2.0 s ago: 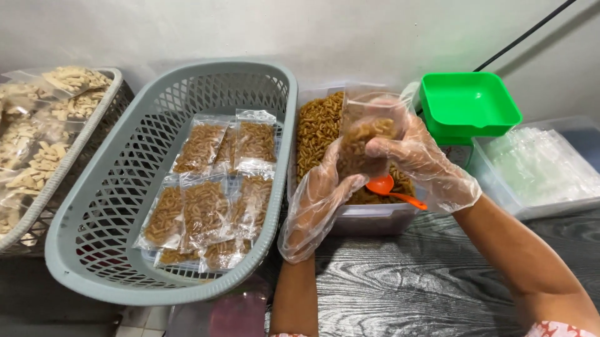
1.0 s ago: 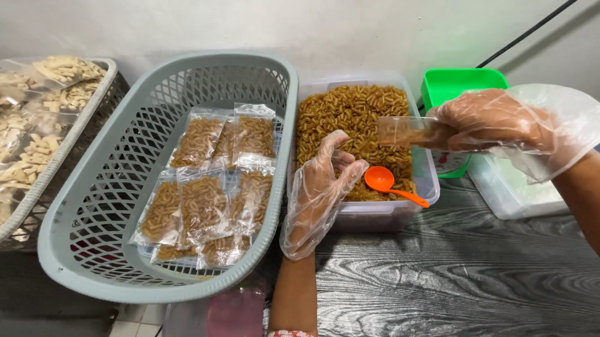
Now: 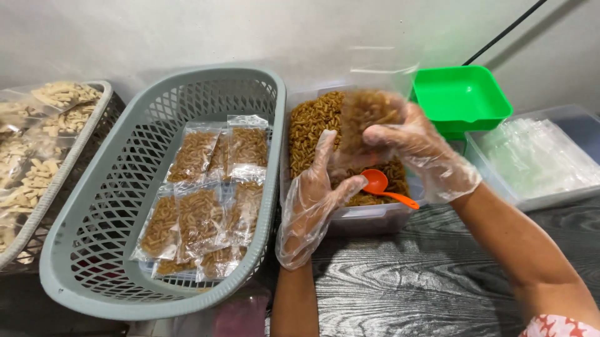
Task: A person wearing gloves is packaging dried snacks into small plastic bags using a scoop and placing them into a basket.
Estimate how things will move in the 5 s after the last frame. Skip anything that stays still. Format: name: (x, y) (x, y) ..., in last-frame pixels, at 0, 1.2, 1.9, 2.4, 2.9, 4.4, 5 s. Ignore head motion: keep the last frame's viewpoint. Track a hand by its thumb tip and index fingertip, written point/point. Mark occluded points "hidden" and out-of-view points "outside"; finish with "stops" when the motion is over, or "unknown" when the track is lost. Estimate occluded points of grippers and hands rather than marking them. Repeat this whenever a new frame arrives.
clear plastic bag of brown snacks: (371, 117) (459, 84) (456, 106) (454, 104) (481, 65) (364, 190) (362, 172)
left hand: (363, 180)/(329, 129) (356, 169)/(344, 145) (360, 168)/(346, 147) (360, 168)/(348, 146) (357, 171)/(345, 147) (359, 168)/(357, 170) (380, 184)/(356, 147)
right hand: (363, 133)/(368, 100) (479, 67)/(475, 70) (474, 133)/(485, 102) (478, 118)/(483, 109) (508, 20)/(514, 28) (381, 176)/(376, 172) (387, 156)/(383, 158)

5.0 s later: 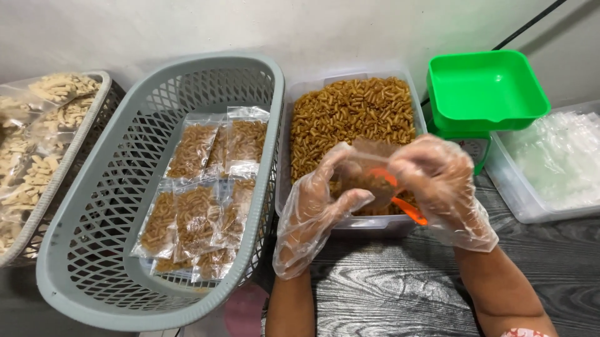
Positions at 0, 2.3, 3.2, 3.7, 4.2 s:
clear plastic bag of brown snacks: (367, 175) (166, 223) stops
left hand: (380, 201)/(357, 154) (313, 161)/(330, 161) (372, 178)/(362, 146) (375, 176)/(362, 145) (370, 192)/(357, 149)
right hand: (393, 163)/(389, 164) (137, 229)/(125, 204) (587, 164)/(588, 152) (556, 171)/(570, 178) outside

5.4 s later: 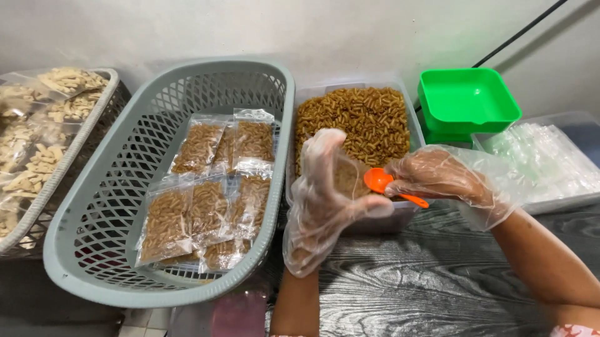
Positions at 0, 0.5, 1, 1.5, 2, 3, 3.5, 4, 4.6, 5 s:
small clear plastic bag: (349, 180) (339, 159) (331, 164) (341, 169) (336, 161) (338, 170) (345, 163) stops
orange plastic scoop: (392, 188) (385, 181) (345, 159) (370, 148) (350, 136) (400, 117) (384, 174) (410, 143) (394, 152) (379, 162)
left hand: (389, 205)/(341, 138) (379, 168)/(321, 116) (368, 176)/(315, 127) (372, 186)/(333, 125) (368, 171)/(323, 120) (366, 182)/(324, 126) (370, 176)/(336, 124) (375, 179)/(341, 126) (376, 178)/(333, 125) (373, 177)/(334, 126)
right hand: (385, 191)/(410, 183) (391, 194)/(381, 198) (335, 162)/(339, 175) (369, 138)/(369, 146) (342, 137)/(345, 146) (412, 124)/(406, 115) (386, 179)/(383, 176) (427, 128)/(420, 138) (408, 166)/(406, 162) (381, 177)/(375, 165)

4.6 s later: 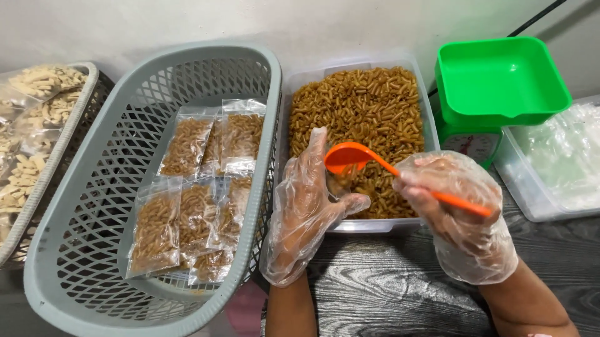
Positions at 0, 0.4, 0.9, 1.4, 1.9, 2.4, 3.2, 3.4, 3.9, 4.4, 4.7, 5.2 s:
small clear plastic bag: (337, 182) (334, 178) (337, 175) (338, 176) (334, 173) (333, 172) (337, 181) (335, 176) (328, 173) (333, 177) (336, 177) (327, 172)
orange plastic scoop: (392, 170) (379, 172) (409, 189) (429, 147) (402, 158) (396, 194) (386, 183) (394, 172) (371, 207) (427, 171) (421, 158) (399, 153)
left hand: (371, 199)/(323, 128) (368, 197)/(324, 129) (369, 199)/(326, 129) (369, 200)/(329, 131) (368, 198)/(319, 128) (368, 197)/(319, 128) (368, 200)/(323, 130) (366, 198)/(319, 127) (363, 195)/(308, 128) (367, 200)/(324, 132) (369, 199)/(326, 130) (364, 195)/(308, 127)
right hand: (411, 185)/(408, 181) (381, 189)/(375, 173) (412, 174)/(410, 176) (459, 141)/(450, 143) (405, 184)/(405, 172) (397, 198)/(388, 196) (397, 208)/(401, 201) (406, 197)/(408, 193) (379, 220)/(373, 211) (448, 146)/(438, 150) (449, 172)/(450, 168) (405, 175)/(407, 169)

